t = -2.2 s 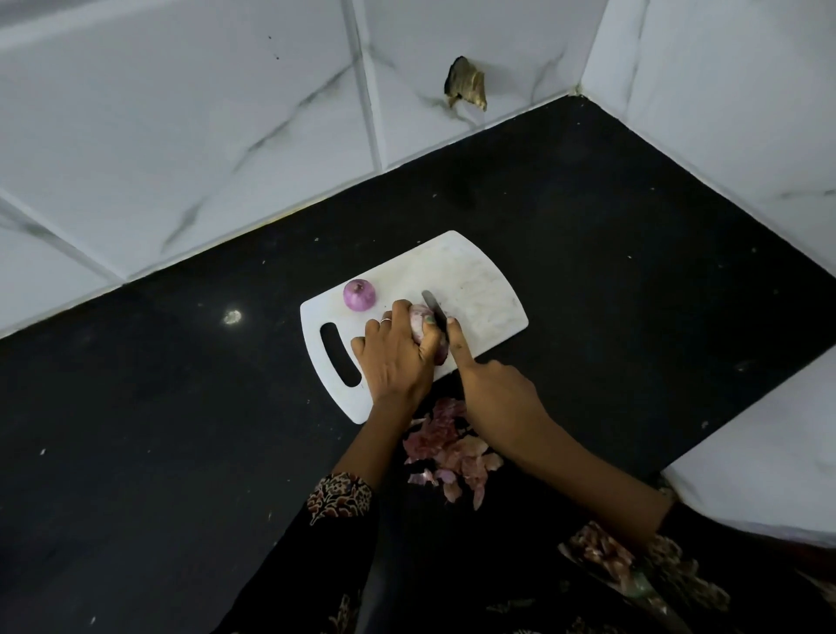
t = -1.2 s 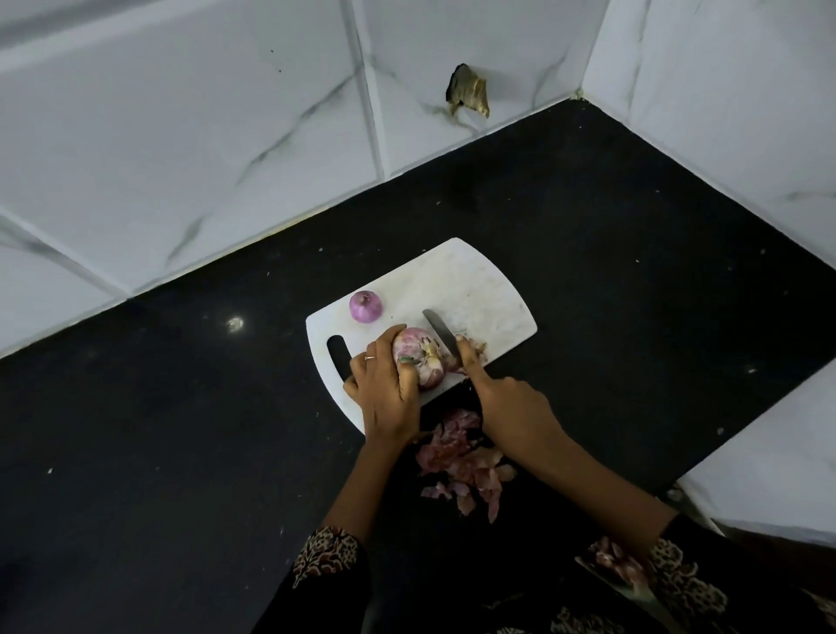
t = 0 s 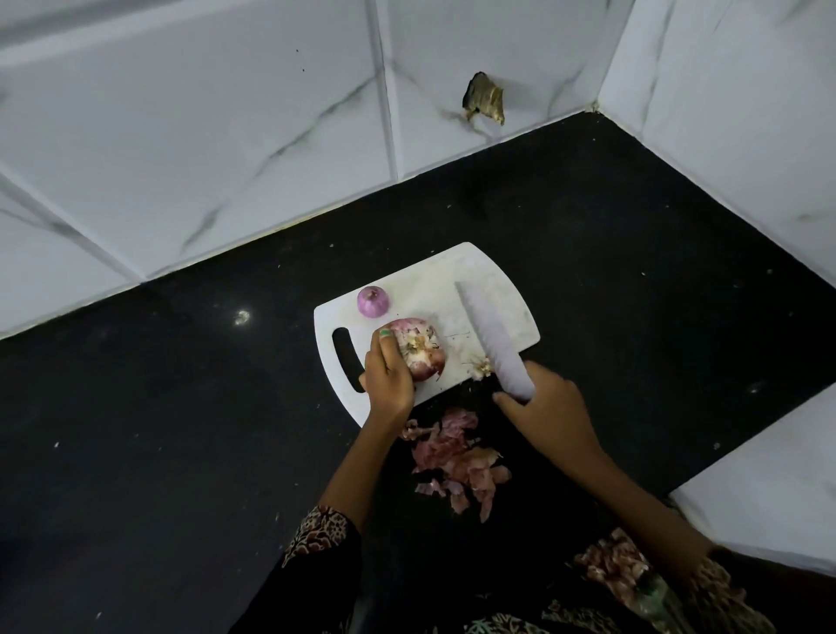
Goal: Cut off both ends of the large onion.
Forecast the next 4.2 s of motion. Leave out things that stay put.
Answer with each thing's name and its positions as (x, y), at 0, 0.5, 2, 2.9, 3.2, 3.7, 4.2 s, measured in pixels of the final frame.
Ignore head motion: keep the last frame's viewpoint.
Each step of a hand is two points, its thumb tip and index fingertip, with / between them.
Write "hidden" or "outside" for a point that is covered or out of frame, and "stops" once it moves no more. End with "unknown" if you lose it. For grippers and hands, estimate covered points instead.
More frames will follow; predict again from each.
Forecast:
large red onion: (415, 349) (414, 349) (429, 341) stops
kitchen knife with black handle: (512, 375) (479, 367) (477, 358) (468, 367) (456, 348) (452, 339) (453, 349)
left hand: (382, 330)/(406, 340) (374, 328)/(405, 334) (453, 325)/(403, 305) (432, 341)/(414, 314) (437, 339)/(418, 317) (443, 336)/(424, 325) (441, 335)/(422, 318)
right hand: (491, 389)/(510, 390) (461, 383)/(456, 361) (466, 371)/(464, 379) (472, 381)/(472, 317) (467, 372)/(460, 299) (463, 369)/(454, 301) (463, 382)/(455, 317)

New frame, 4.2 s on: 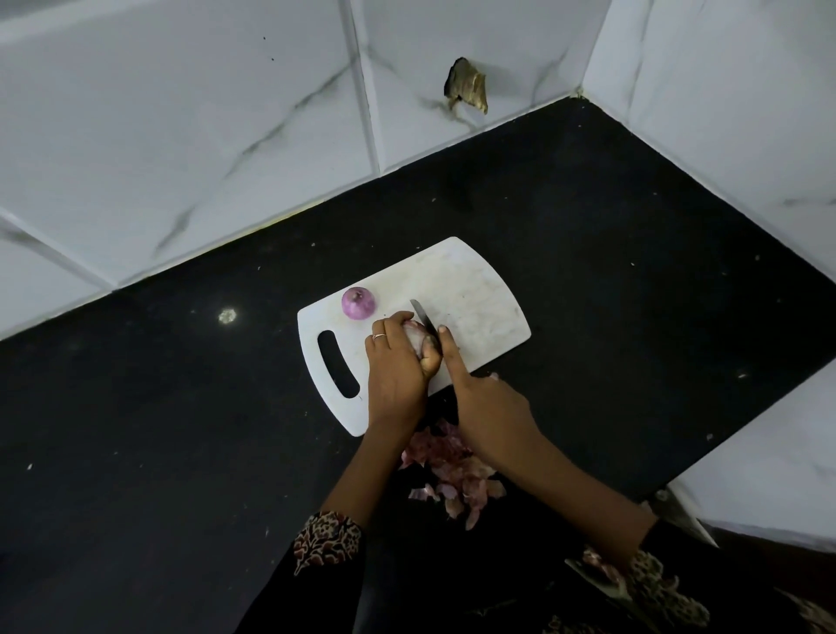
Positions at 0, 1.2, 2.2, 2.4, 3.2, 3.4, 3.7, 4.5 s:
large red onion: (418, 344) (398, 366) (398, 367) (396, 368) (404, 357) (403, 353) (394, 352) (396, 354)
kitchen knife with black handle: (443, 350) (464, 333) (460, 320) (422, 329) (438, 323) (444, 319) (446, 319) (457, 322)
left hand: (430, 336)/(410, 318) (402, 367)/(384, 332) (353, 346)/(365, 331) (369, 355)/(361, 330) (378, 343)/(386, 338) (387, 344)/(382, 337) (370, 328)/(389, 336) (405, 355)/(390, 324)
right hand: (454, 384)/(444, 318) (437, 342)/(466, 357) (433, 340)/(465, 342) (395, 349)/(422, 342) (423, 335)/(435, 339) (426, 332)/(436, 335) (424, 329)/(427, 330) (451, 327)/(447, 329)

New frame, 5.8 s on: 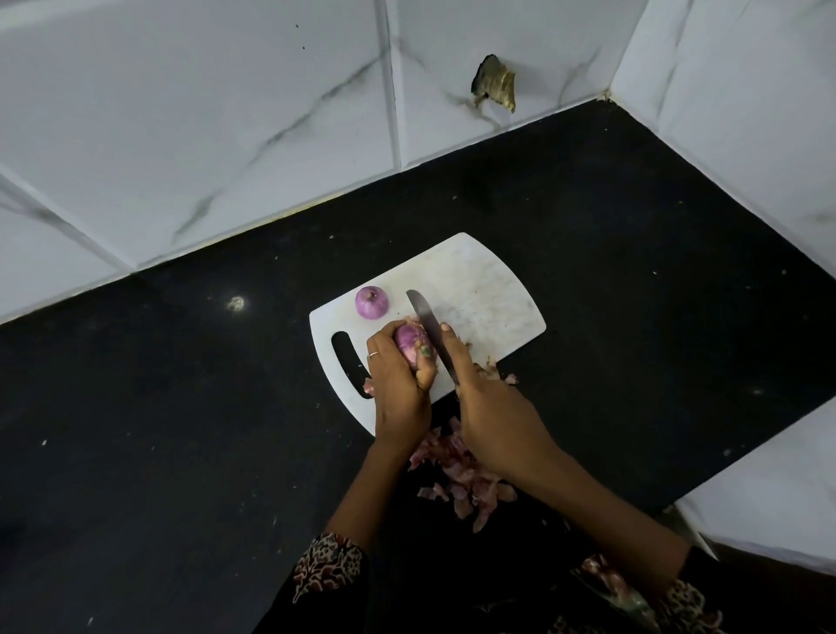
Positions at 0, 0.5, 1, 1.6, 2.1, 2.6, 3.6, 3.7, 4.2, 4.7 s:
kitchen knife with black handle: (451, 366) (456, 363) (441, 349) (438, 341) (465, 357) (457, 327) (442, 322) (440, 323) (438, 325) (476, 307)
left hand: (426, 344)/(409, 324) (425, 340)/(403, 321) (421, 337)/(404, 322) (426, 333)/(408, 321) (418, 342)/(403, 325) (400, 339)/(399, 325) (389, 339)/(399, 327) (391, 339)/(399, 327) (407, 344)/(398, 328) (389, 347)/(389, 332)
right hand: (461, 388)/(447, 311) (457, 380)/(458, 309) (442, 373)/(443, 297) (445, 370)/(440, 297) (467, 379)/(469, 313) (428, 351)/(444, 319) (420, 352)/(428, 313) (419, 352)/(422, 312) (424, 353)/(423, 324) (445, 326)/(458, 303)

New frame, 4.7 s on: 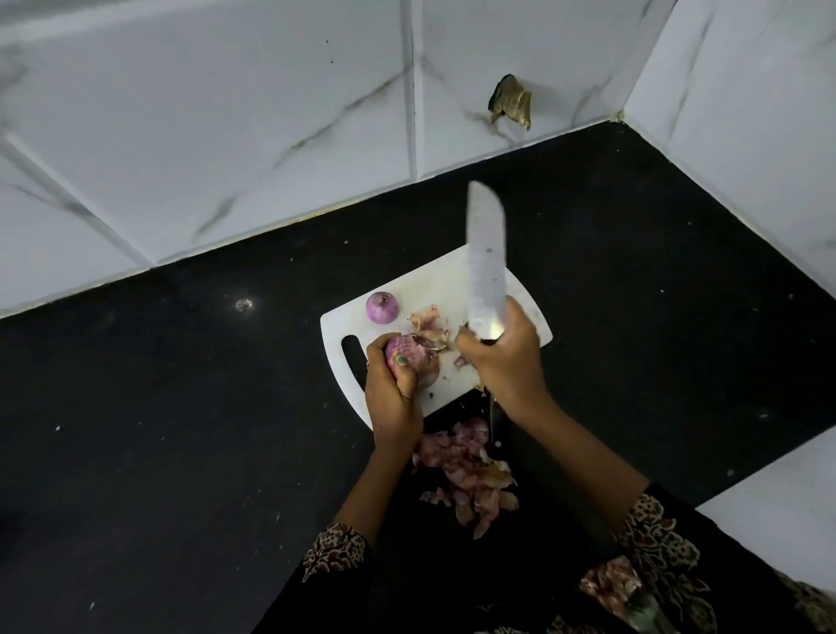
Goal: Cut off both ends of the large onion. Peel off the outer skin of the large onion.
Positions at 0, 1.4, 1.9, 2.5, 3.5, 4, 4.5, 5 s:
large red onion: (410, 359) (413, 367) (414, 373) (418, 375) (376, 375) (406, 390) (436, 422) (435, 424)
kitchen knife with black handle: (487, 314) (463, 374) (474, 406) (549, 346) (558, 351) stops
left hand: (400, 350)/(399, 336) (389, 353)/(395, 344) (383, 323)/(388, 338) (443, 390)/(389, 352) (413, 396)/(366, 357) (438, 432)/(394, 369) (477, 449)/(444, 391) (464, 464)/(438, 394)
right hand: (455, 332)/(469, 310) (452, 374)/(458, 386) (464, 395)/(457, 405) (552, 344)/(561, 361) (467, 394)/(453, 390) (475, 398)/(467, 419) (465, 409)/(467, 405) (512, 382)/(514, 387)

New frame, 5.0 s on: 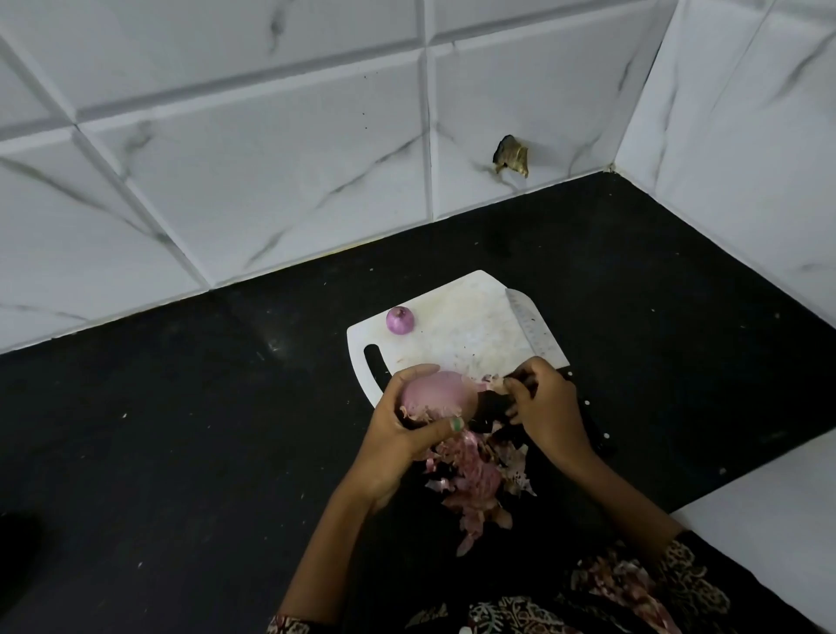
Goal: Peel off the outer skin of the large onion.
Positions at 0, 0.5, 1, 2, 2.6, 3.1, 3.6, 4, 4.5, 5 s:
large red onion: (439, 399) (434, 395) (441, 405) (441, 407) (430, 395) (426, 403) (414, 393) (424, 387) (415, 387) (415, 404)
left hand: (463, 431)/(442, 375) (459, 411)/(436, 373) (453, 425)/(446, 387) (447, 422)/(441, 384) (437, 405)/(434, 379) (421, 402)/(428, 389) (405, 379)/(419, 378) (410, 371)/(439, 375) (399, 373)/(442, 392) (406, 366)/(441, 388)
right hand: (510, 378)/(512, 382) (459, 375)/(454, 365) (467, 388)/(464, 378) (482, 358)/(482, 360) (439, 402)/(441, 377) (446, 401)/(444, 388) (482, 419)/(477, 399) (439, 395)/(448, 360) (448, 387)/(439, 372) (427, 397)/(433, 371)

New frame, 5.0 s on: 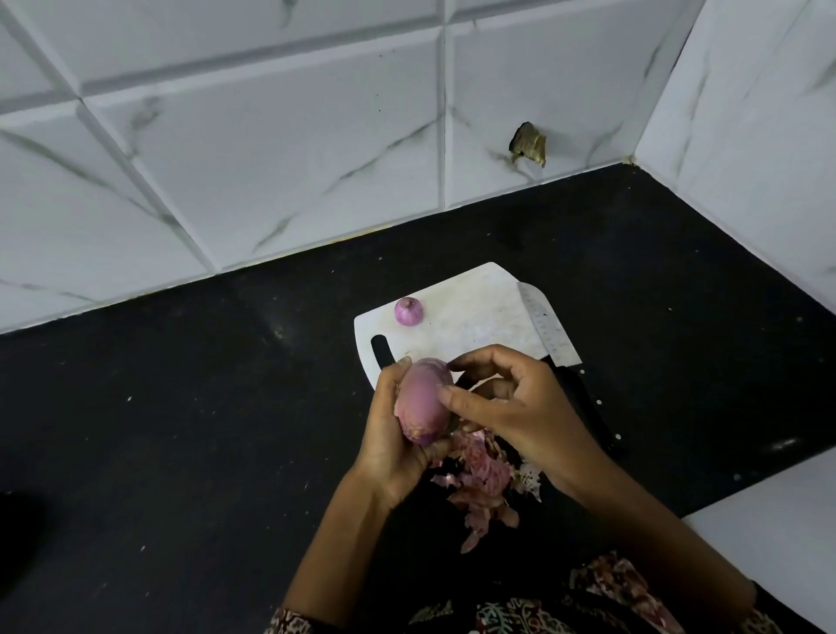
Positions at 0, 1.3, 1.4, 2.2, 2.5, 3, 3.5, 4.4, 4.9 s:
large red onion: (425, 400) (410, 404) (410, 405) (447, 385) (444, 387) (450, 391) (438, 393) (437, 399) (447, 392)
left hand: (416, 360)/(452, 384) (399, 370)/(443, 372) (399, 371)/(442, 372) (409, 341)/(468, 367) (414, 342)/(466, 365) (429, 350)/(476, 366) (412, 361)/(451, 366) (420, 372)/(458, 364) (433, 369)/(458, 353)
right hand: (438, 393)/(445, 367) (484, 393)/(493, 411) (481, 404)/(482, 383) (473, 368)/(469, 354) (469, 367)/(462, 359) (447, 395)/(455, 365) (493, 378)/(488, 373) (445, 395)/(455, 372) (463, 371)/(463, 367)

